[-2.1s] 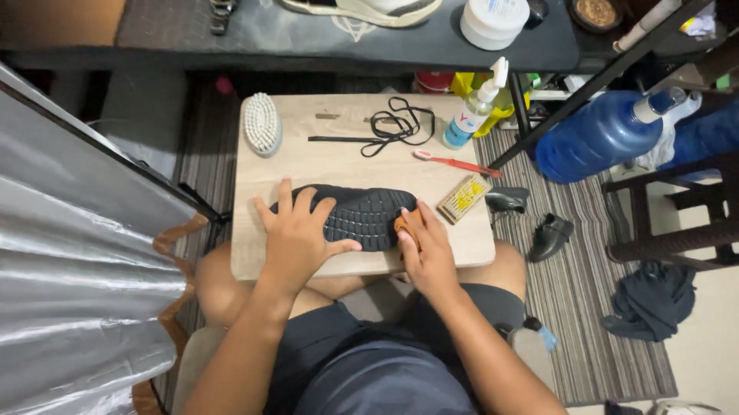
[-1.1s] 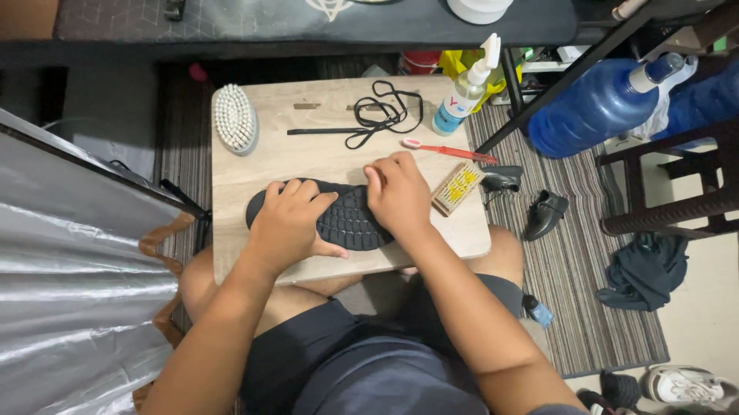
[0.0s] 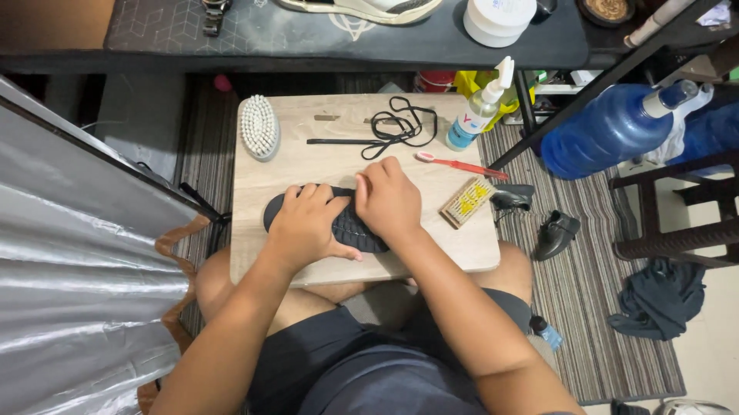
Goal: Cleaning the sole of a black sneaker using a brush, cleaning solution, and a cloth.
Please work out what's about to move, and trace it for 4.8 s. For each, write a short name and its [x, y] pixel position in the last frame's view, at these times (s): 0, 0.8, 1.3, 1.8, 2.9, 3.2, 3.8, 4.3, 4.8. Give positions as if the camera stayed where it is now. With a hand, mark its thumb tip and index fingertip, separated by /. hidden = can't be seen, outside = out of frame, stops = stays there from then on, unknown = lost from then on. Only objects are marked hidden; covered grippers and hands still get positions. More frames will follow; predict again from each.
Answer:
orange cloth: hidden hidden [360, 201] [368, 245] [355, 213] [362, 241] [316, 210] [375, 226] [358, 221]
left hand: [366, 263]/[347, 201] [365, 265]/[349, 202] [365, 266]/[347, 202] [350, 260]/[350, 196] [323, 249]/[304, 198] [326, 251]/[304, 199] [319, 251]/[285, 188] [325, 258]/[297, 198] [324, 259]/[296, 197]
right hand: [357, 178]/[366, 179] [360, 212]/[371, 216] [348, 210]/[360, 187] [352, 264]/[368, 221] [316, 232]/[317, 209] [342, 265]/[333, 246] [299, 244]/[292, 207] [371, 255]/[357, 234] [335, 248]/[325, 225]

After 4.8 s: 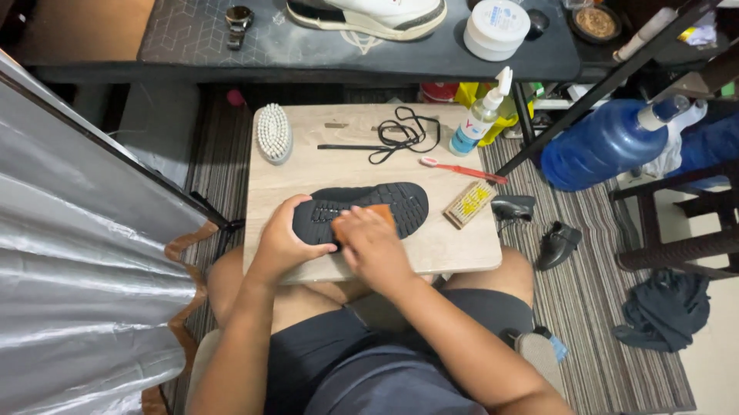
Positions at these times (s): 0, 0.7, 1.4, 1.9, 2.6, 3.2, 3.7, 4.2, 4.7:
orange cloth: [367, 219] [344, 216] [342, 213] [331, 204] [328, 261] [376, 241] [341, 243] [344, 251] [380, 229]
left hand: [334, 255]/[310, 197] [334, 254]/[310, 196] [333, 252]/[308, 199] [333, 258]/[303, 199] [330, 252]/[306, 199] [331, 260]/[317, 200] [321, 263]/[312, 205] [321, 211]/[314, 205] [331, 205]/[329, 196]
right hand: [345, 244]/[336, 221] [344, 227]/[340, 210] [342, 224]/[341, 206] [324, 214]/[324, 196] [339, 273]/[322, 240] [372, 250]/[369, 223] [343, 257]/[333, 226] [344, 262]/[333, 230] [384, 242]/[374, 212]

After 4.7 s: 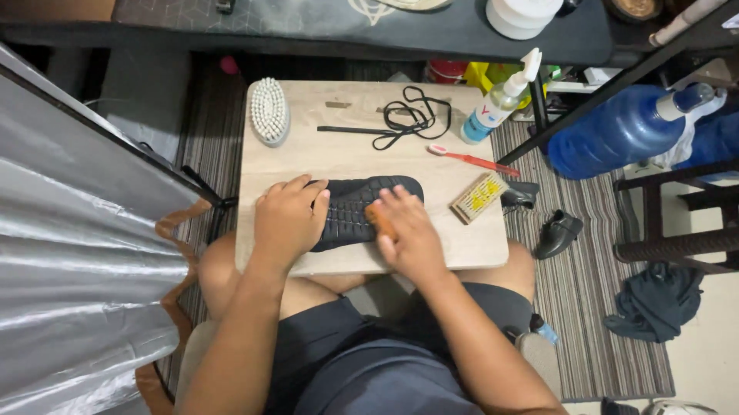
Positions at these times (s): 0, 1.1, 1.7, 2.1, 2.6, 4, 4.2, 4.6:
orange cloth: [380, 219] [388, 213] [411, 262] [398, 277] [411, 279] [395, 295] [403, 352] [387, 379]
left hand: [327, 193]/[325, 183] [341, 204]/[326, 191] [418, 298]/[405, 237] [371, 281]/[384, 275] [404, 310]/[404, 265] [368, 277]/[352, 240] [413, 320]/[422, 288] [429, 355]/[459, 319]
right hand: [383, 232]/[374, 202] [386, 224]/[388, 193] [431, 252]/[414, 230] [422, 282]/[398, 251] [430, 249]/[422, 247] [403, 295]/[397, 295] [421, 298]/[410, 316] [428, 301]/[398, 310]

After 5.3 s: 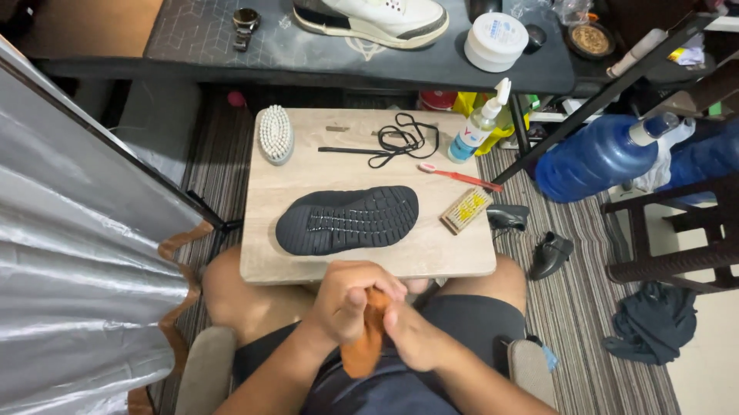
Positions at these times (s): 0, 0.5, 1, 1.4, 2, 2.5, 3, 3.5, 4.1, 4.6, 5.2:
orange cloth: [366, 334] [362, 342] [389, 315] [396, 300] [356, 217] [316, 218] [310, 228] [307, 234] [301, 231] [328, 229] [358, 229]
left hand: [356, 293]/[394, 299] [342, 292]/[372, 307] [372, 267]/[372, 268] [377, 283]/[374, 263] [333, 271]/[302, 199] [332, 264]/[309, 204] [323, 260]/[309, 204] [324, 263]/[308, 205] [323, 264]/[308, 206] [330, 263]/[310, 207] [332, 262]/[310, 207]
right hand: [391, 312]/[349, 301] [364, 340]/[347, 310] [382, 302]/[374, 297] [376, 308]/[372, 287] [349, 227]/[351, 221] [325, 228]/[323, 213] [321, 235]/[321, 221] [325, 230]/[313, 224] [317, 226]/[313, 225] [343, 222]/[340, 224] [374, 219]/[369, 223]

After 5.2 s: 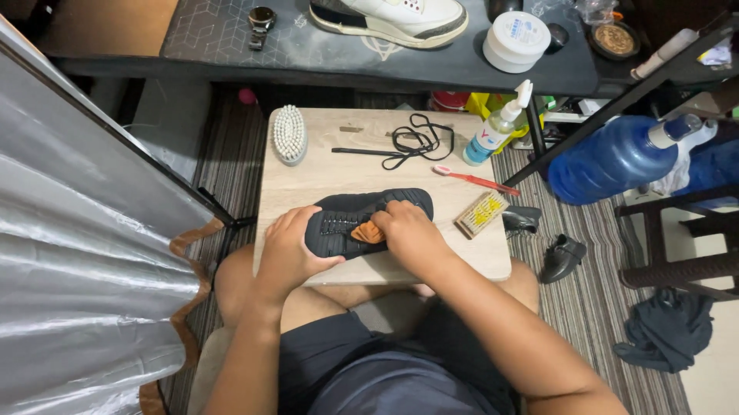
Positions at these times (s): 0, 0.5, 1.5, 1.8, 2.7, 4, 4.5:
orange cloth: [368, 232] [329, 228] [311, 228] [311, 225] [307, 223] [368, 227] [416, 229]
right hand: [386, 222]/[380, 225] [349, 231]/[344, 226] [332, 229]/[326, 225] [330, 221]/[325, 220] [323, 233]/[313, 215] [384, 232]/[385, 231] [402, 224]/[403, 219]

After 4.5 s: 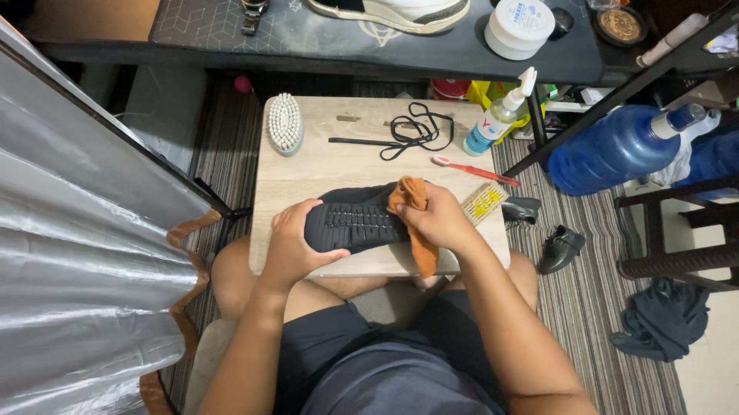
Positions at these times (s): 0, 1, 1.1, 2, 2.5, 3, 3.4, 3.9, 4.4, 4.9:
orange cloth: [416, 219] [335, 230] [333, 233] [326, 227] [349, 223] [367, 230] [355, 235] [326, 236] [317, 231] [341, 228]
right hand: [401, 214]/[402, 209] [350, 238]/[351, 236] [347, 237]/[346, 235] [345, 238]/[343, 230] [367, 234]/[364, 227] [382, 236]/[377, 226] [374, 237]/[366, 230] [340, 232]/[334, 230] [335, 238]/[331, 229] [360, 233]/[352, 222]

